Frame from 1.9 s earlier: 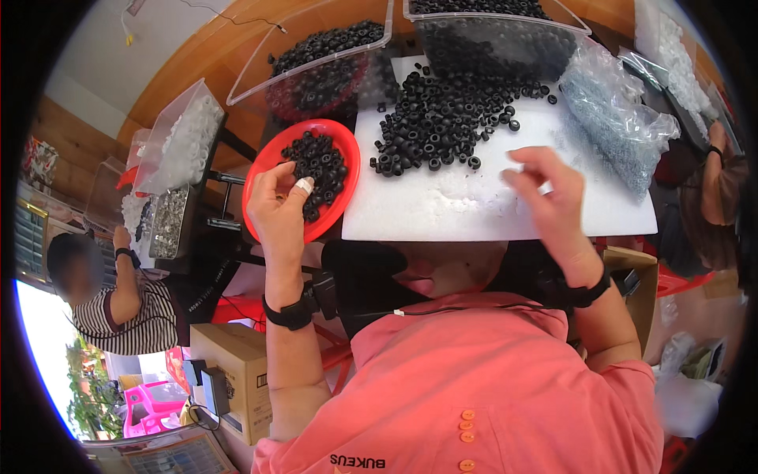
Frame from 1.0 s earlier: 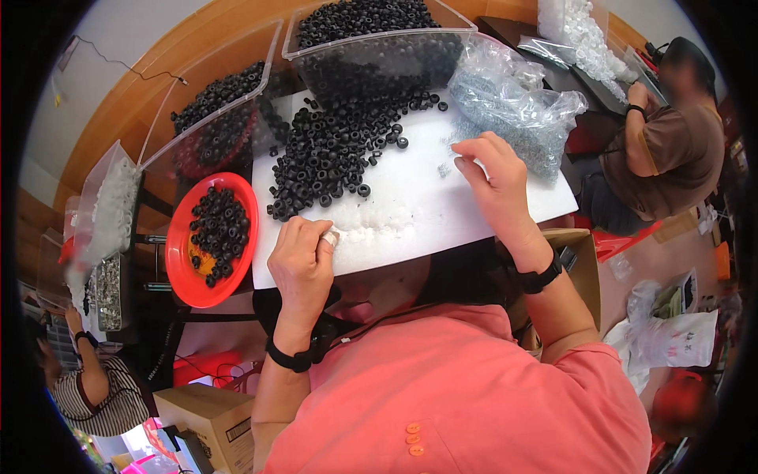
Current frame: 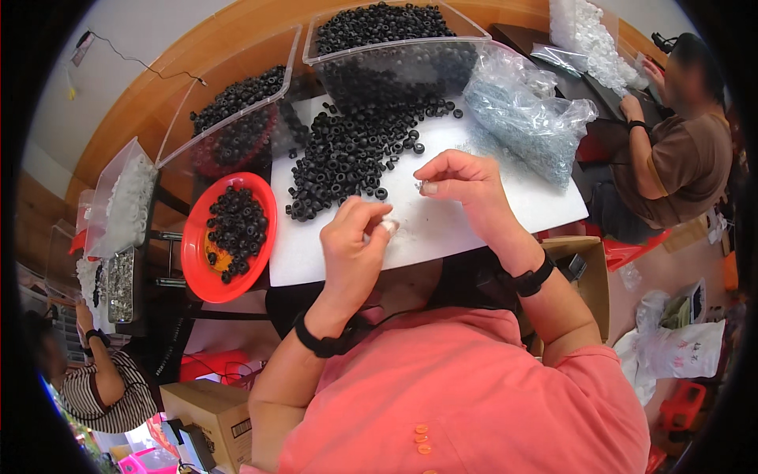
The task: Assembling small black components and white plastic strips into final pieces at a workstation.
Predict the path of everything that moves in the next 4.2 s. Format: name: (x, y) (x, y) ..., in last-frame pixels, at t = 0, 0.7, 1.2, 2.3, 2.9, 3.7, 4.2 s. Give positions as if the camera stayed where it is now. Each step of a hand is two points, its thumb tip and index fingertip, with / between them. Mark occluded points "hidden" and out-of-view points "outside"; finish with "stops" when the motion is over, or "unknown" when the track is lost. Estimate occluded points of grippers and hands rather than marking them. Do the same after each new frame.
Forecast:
small metal spring: (420, 186) (414, 200) (421, 199) (421, 195) (430, 196) (433, 187) hidden
left hand: (387, 225)/(387, 213) (409, 209)/(410, 200) (415, 205)/(417, 197) (413, 196)/(417, 195) (420, 194)/(424, 198) (393, 201)/(398, 202) (377, 221)/(385, 221)
right hand: (429, 188)/(421, 178) (427, 198)/(421, 190) (428, 186)/(420, 176) (429, 191)/(424, 175) (439, 191)/(436, 168) (443, 190)/(436, 178) (422, 199)/(415, 191)

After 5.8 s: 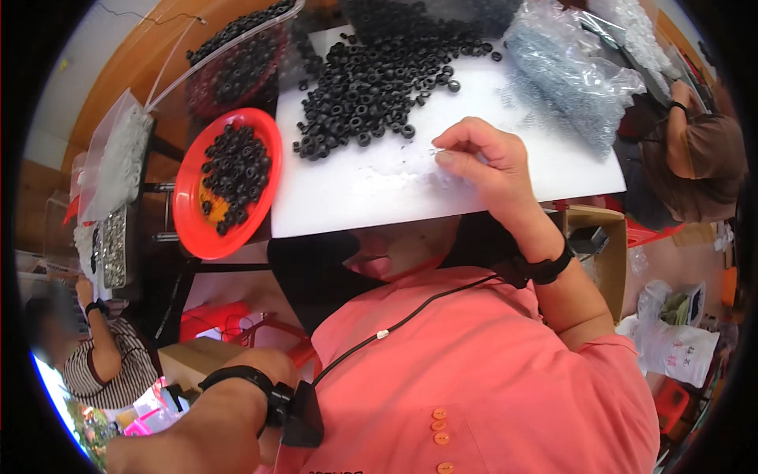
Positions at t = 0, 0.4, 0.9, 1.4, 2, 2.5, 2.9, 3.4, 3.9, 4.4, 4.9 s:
small metal spring: (435, 153) (433, 154) (433, 155) (433, 156) (435, 156) (434, 156) (435, 156) (436, 154) (395, 190) (394, 192) (406, 193)
round black plastic shell: hidden hidden hidden hidden hidden (315, 174) (309, 173) (331, 175) (357, 198) (380, 200) (400, 196)
right hand: (441, 158)/(441, 149) (443, 161)/(441, 153) (440, 161)/(441, 153) (439, 162)/(441, 153) (441, 162)/(442, 153) (441, 159)/(443, 153) (441, 161)/(443, 154) (442, 161)/(443, 152) (405, 196)/(404, 187) (407, 193)/(402, 184) (420, 191)/(413, 181)

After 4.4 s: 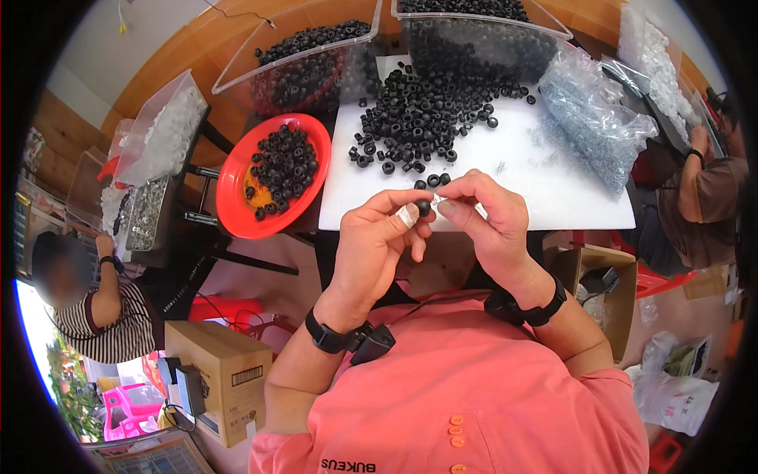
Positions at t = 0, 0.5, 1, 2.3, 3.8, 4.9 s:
round black plastic shell: (422, 207) (439, 207) hidden (399, 186) (398, 185) (375, 176)
left hand: (414, 207)/(430, 195) (433, 210)/(445, 192) (432, 206)/(443, 194) (396, 191)/(404, 175) (391, 188)/(400, 168) (366, 177)/(378, 163)
right hand: (446, 204)/(443, 195) (458, 203)/(453, 193) (448, 225)/(438, 200) (503, 178)/(502, 171) (515, 170)/(512, 168) (426, 168)/(421, 167)

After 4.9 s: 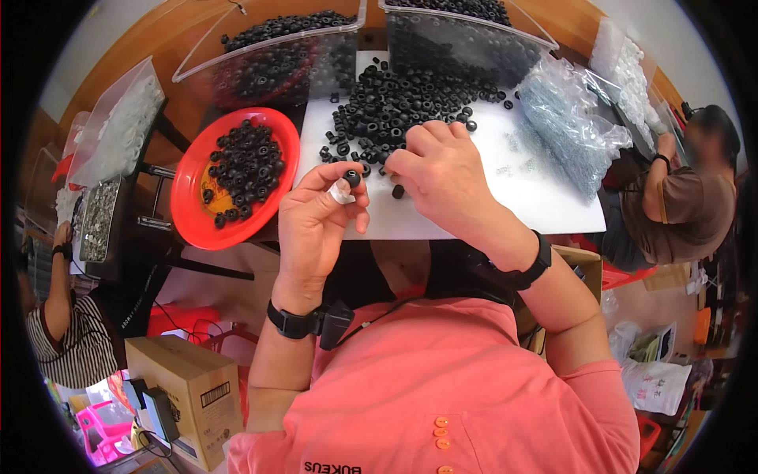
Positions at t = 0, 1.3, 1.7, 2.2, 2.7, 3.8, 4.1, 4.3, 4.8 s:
round black plastic shell: (352, 179) (363, 183) (373, 143) (372, 168) (376, 179) (391, 191) (395, 191) stops
small black plastic plunger: hidden (459, 173) (444, 181) (423, 191) (402, 201) (399, 182) (401, 183) (402, 183) hidden
left hand: (343, 181)/(356, 165) (356, 186)/(364, 172) (365, 149)/(374, 134) (364, 172)/(369, 157) (367, 184)/(373, 167) (388, 193)/(393, 181) stops
right hand: (404, 171)/(400, 170) (461, 181)/(457, 168) (377, 233)/(373, 219) (379, 252)/(370, 241) (406, 212)/(411, 201) (406, 184)/(406, 183) (411, 184)/(411, 182) (412, 189)/(415, 184) (398, 208)/(419, 195)

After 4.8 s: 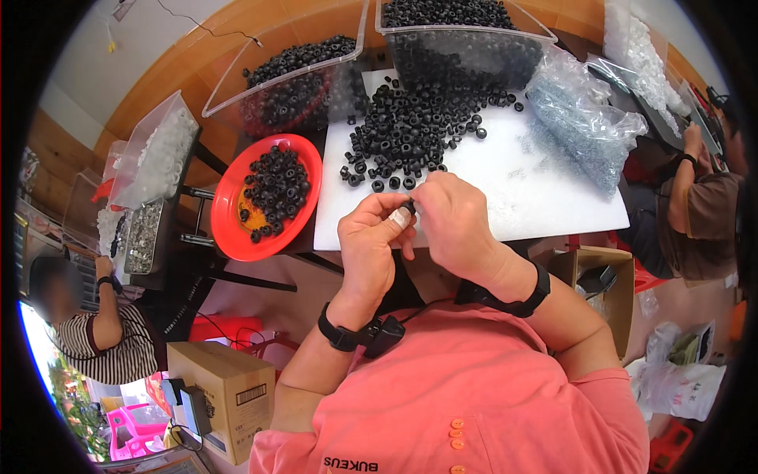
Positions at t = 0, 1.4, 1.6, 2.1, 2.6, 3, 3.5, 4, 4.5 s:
round black plastic shell: (407, 207) (459, 260) (463, 260) (476, 280) hidden hidden hidden hidden hidden
left hand: (405, 209)/(409, 198) (454, 258)/(459, 261) (458, 263)/(465, 266) (472, 275)/(476, 282) (284, 200)/(286, 195) (403, 217)/(403, 207) (440, 215)/(444, 204) (410, 212)/(414, 196) (377, 215)/(379, 203)
right hand: (412, 218)/(427, 206) (454, 264)/(474, 257) (461, 266)/(475, 258) (470, 278)/(489, 278) (492, 225)/(505, 208) (521, 189)/(531, 185) (479, 194)/(480, 193) (487, 194)/(484, 191) (487, 196)/(487, 193)

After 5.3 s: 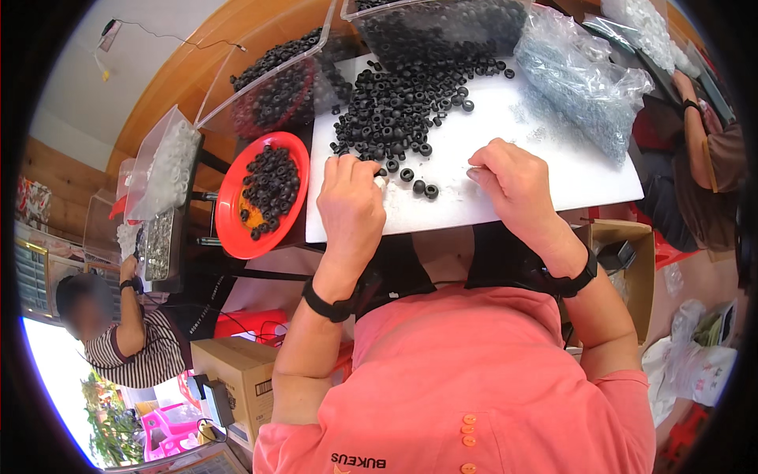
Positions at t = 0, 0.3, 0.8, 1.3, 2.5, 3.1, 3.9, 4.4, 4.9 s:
round black plastic shell: (381, 173) (386, 185) (383, 188) (397, 197) (418, 223) (398, 210) (372, 194) (372, 193) (419, 188)
small metal spring: (473, 168) (471, 170) (472, 170) (445, 189) (419, 218) hidden hidden hidden hidden
small black plastic plunger: hidden hidden hidden hidden hidden hidden (459, 140) (474, 159) (473, 153)
left hand: (371, 183)/(377, 171) (372, 192)/(380, 183) (369, 198)/(381, 184) (396, 206)/(398, 190) (416, 226)/(425, 211) (388, 206)/(403, 195) (369, 200)/(379, 182) (368, 198)/(375, 180) (414, 195)/(420, 175)
right hand: (477, 170)/(484, 166) (476, 173)/(482, 169) (478, 173)/(483, 170) (451, 193)/(455, 188) (426, 221)/(431, 215) (429, 223)/(410, 196) (458, 148)/(458, 141) (482, 162)/(476, 158) (481, 156)/(477, 153)

